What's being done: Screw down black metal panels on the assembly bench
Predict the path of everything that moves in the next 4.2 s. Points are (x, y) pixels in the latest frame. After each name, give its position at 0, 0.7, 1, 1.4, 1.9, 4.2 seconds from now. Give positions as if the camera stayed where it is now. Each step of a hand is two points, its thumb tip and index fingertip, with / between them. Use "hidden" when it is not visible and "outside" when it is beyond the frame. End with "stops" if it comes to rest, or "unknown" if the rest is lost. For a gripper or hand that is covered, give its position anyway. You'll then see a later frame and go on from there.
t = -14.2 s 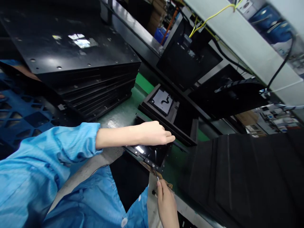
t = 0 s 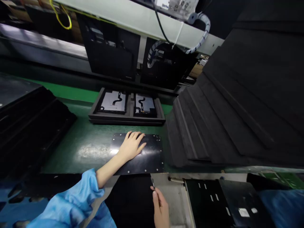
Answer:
black metal panel with white label: (139, 153) (135, 151) (134, 151) (132, 151) (130, 151) (116, 163)
left hand: (144, 143)/(144, 134) (144, 143)/(144, 135) (144, 143)/(144, 135) (144, 143)/(144, 135) (144, 143)/(144, 135) (142, 143)/(144, 141)

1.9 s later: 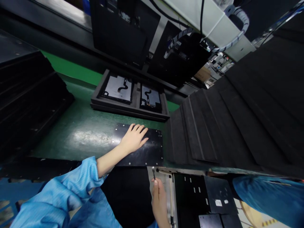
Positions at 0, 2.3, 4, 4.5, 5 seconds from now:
black metal panel with white label: (140, 146) (137, 160) (133, 158) (133, 158) (145, 163)
small metal pry tool: (154, 175) hidden (203, 185) (180, 172) (157, 105)
silver display module with flex cable: hidden hidden (161, 172) (145, 155) (135, 101)
left hand: (148, 138)/(147, 129) (150, 139)/(152, 137) unknown

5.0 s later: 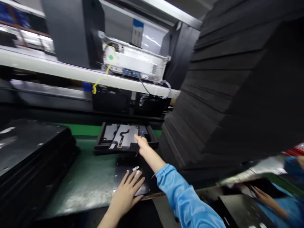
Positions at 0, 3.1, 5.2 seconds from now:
black foam tray: hidden (132, 117) (130, 131)
left hand: (139, 195)/(145, 179) (75, 176)/(66, 176) (100, 166)/(101, 162)

